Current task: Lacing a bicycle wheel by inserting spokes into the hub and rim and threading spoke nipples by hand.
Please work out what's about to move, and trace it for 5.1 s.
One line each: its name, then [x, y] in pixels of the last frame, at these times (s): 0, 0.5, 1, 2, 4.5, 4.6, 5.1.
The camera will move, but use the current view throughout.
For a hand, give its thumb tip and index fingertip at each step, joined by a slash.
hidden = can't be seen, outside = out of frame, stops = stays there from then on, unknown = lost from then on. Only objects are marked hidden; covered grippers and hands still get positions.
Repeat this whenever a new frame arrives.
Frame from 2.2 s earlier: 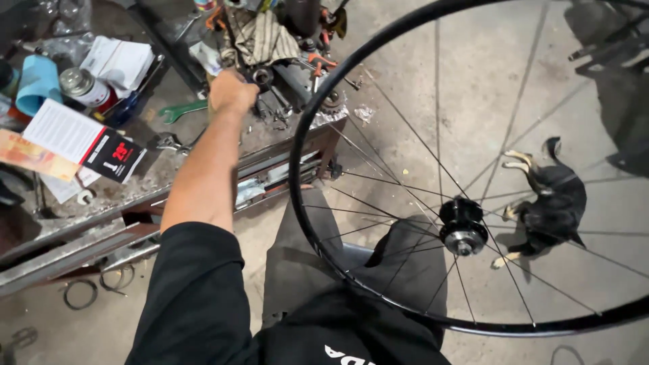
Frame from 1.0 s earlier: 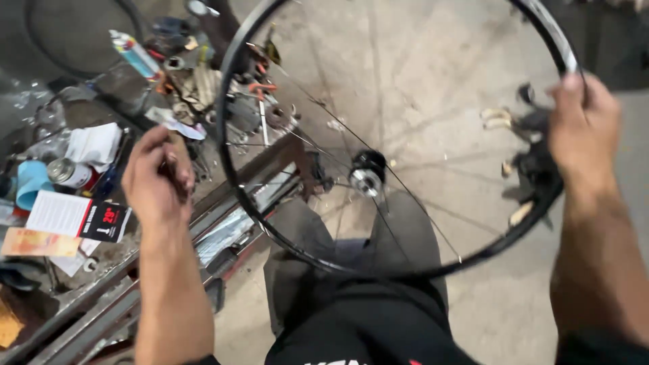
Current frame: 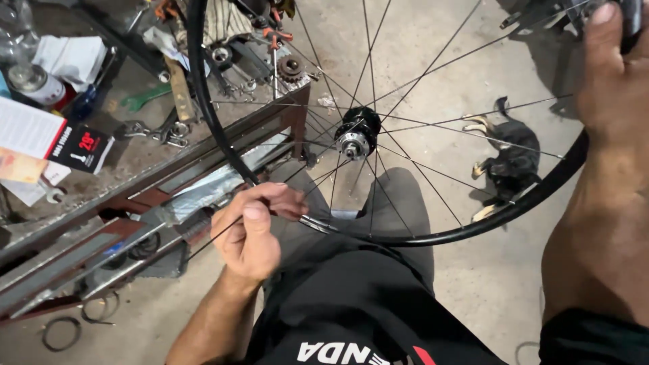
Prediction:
black bicycle wheel: [358, 130] [351, 135] [343, 140] [357, 139] [341, 128] [353, 130] [371, 147]
thin black spoke: [241, 217] [223, 228] [315, 206] [362, 129] hidden hidden [376, 93]
left hand: [256, 205]/[282, 189] [240, 208]/[268, 202] [316, 216]/[327, 192] [345, 177]/[347, 167] [343, 108]/[340, 92] [353, 109]/[348, 91] [371, 129]/[360, 122]

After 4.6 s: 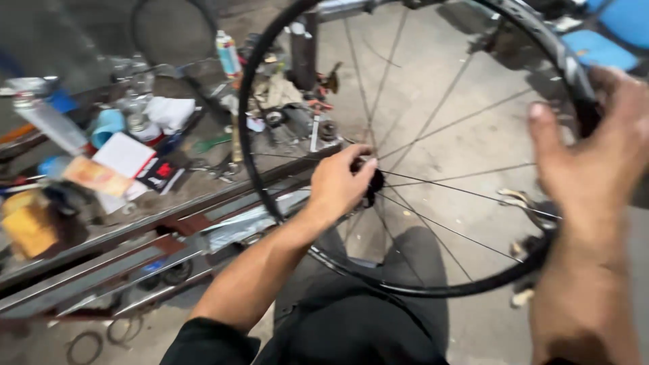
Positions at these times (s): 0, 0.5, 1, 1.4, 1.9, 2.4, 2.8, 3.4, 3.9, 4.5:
black bicycle wheel: [371, 179] [386, 195] [393, 196] [394, 198] [389, 198] [393, 201] [395, 202] [395, 207] [395, 209] [402, 218]
thin black spoke: hidden [394, 151] [418, 135] [424, 127] [433, 116] [443, 103] [441, 113] [405, 116] [382, 98] hidden
left hand: [373, 163]/[371, 149] [387, 180]/[378, 173] [403, 183]/[395, 172] [401, 196]/[398, 192] [394, 188]/[395, 177] [394, 187]/[399, 174] [395, 185]/[399, 173] [392, 191]/[394, 183] [392, 120]/[379, 85] [425, 190]/[445, 183]
right hand: [532, 106]/[575, 84] [405, 147]/[407, 144] [423, 123]/[426, 127] [383, 248]/[365, 219] [506, 176]/[472, 164] [470, 68]/[457, 63] [456, 82]/[482, 52] [513, 13]/outside [529, 15]/[535, 63] [563, 10]/[513, 58]

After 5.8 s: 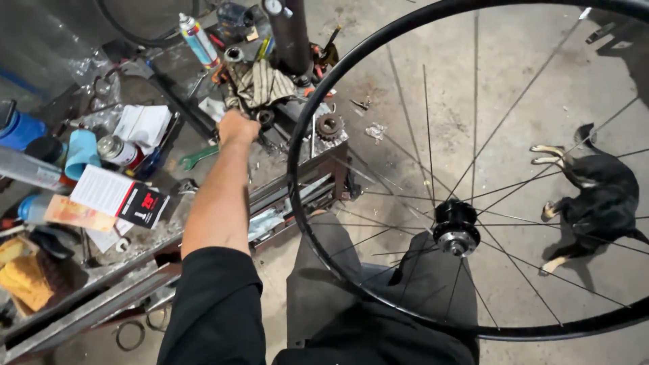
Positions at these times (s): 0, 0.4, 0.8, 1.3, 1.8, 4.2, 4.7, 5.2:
black bicycle wheel: hidden hidden hidden [429, 243] [419, 239] hidden hidden [439, 214]
thin black spoke: hidden hidden [226, 110] [215, 123] [208, 293] [379, 320] [356, 358] [430, 315]
left hand: [252, 124]/[247, 120] [247, 124]/[239, 118] [232, 109]/[227, 105] [220, 134]/[212, 107] [203, 287]/[164, 304] [403, 318]/[407, 301] [421, 317]/[424, 305] [439, 333]/[444, 323]

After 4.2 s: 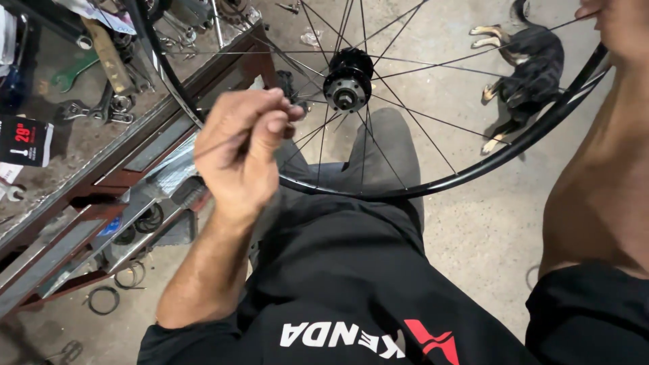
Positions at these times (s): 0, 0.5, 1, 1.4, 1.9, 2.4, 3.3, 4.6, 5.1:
black bicycle wheel: hidden hidden [359, 78] [353, 77] [343, 83] [334, 87] [338, 95] [346, 110] [352, 114]
thin black spoke: [248, 130] [245, 188] [318, 127] [322, 129] [318, 112] [319, 140] [326, 42] outside outside
left hand: [275, 122]/[279, 103] [308, 130]/[308, 114] [332, 145]/[332, 129] [339, 113]/[335, 90] [323, 154]/[317, 136] [327, 202]/[330, 171] [338, 106]/[333, 72] [341, 78]/[326, 61] [350, 86]/[347, 74]

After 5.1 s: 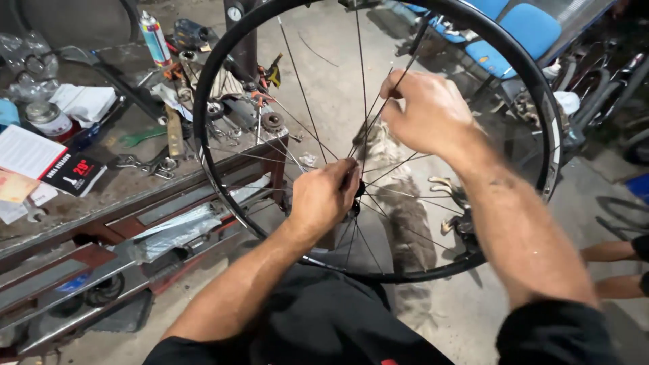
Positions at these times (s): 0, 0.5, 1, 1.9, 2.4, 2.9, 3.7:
thin black spoke: [373, 120] [374, 108] [364, 109] [366, 116] [377, 110] [389, 104] hidden
left hand: [357, 172]/[355, 167] [354, 174]/[342, 181] [349, 167]/[347, 157] [338, 129]/[335, 107] [359, 95]/[362, 64] [399, 152]/[403, 144] [333, 98]/[321, 67]
right hand: [392, 106]/[383, 99] [402, 53]/[403, 35] [392, 55]/[387, 34] [464, 24]/[478, 55] [464, 27]/[485, 23] [550, 11]/[480, 22] [509, 27]/[473, 22]

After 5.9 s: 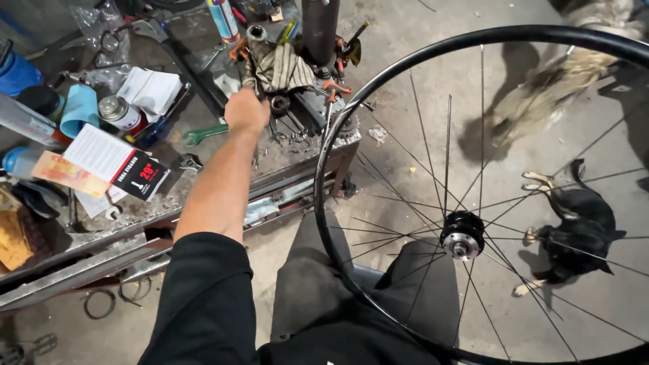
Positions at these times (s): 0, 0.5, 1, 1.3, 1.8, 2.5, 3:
black bicycle wheel: hidden hidden [443, 230] [428, 217] [437, 218] [453, 218] [441, 220]
thin black spoke: hidden hidden hidden [268, 191] [266, 288] [283, 303] [379, 309]
left hand: [268, 105]/[259, 99] [262, 104]/[256, 98] [237, 97]/[232, 81] [259, 202]/[278, 174] [301, 284]/[322, 264] [314, 293]/[337, 280] [377, 342]/[377, 320]

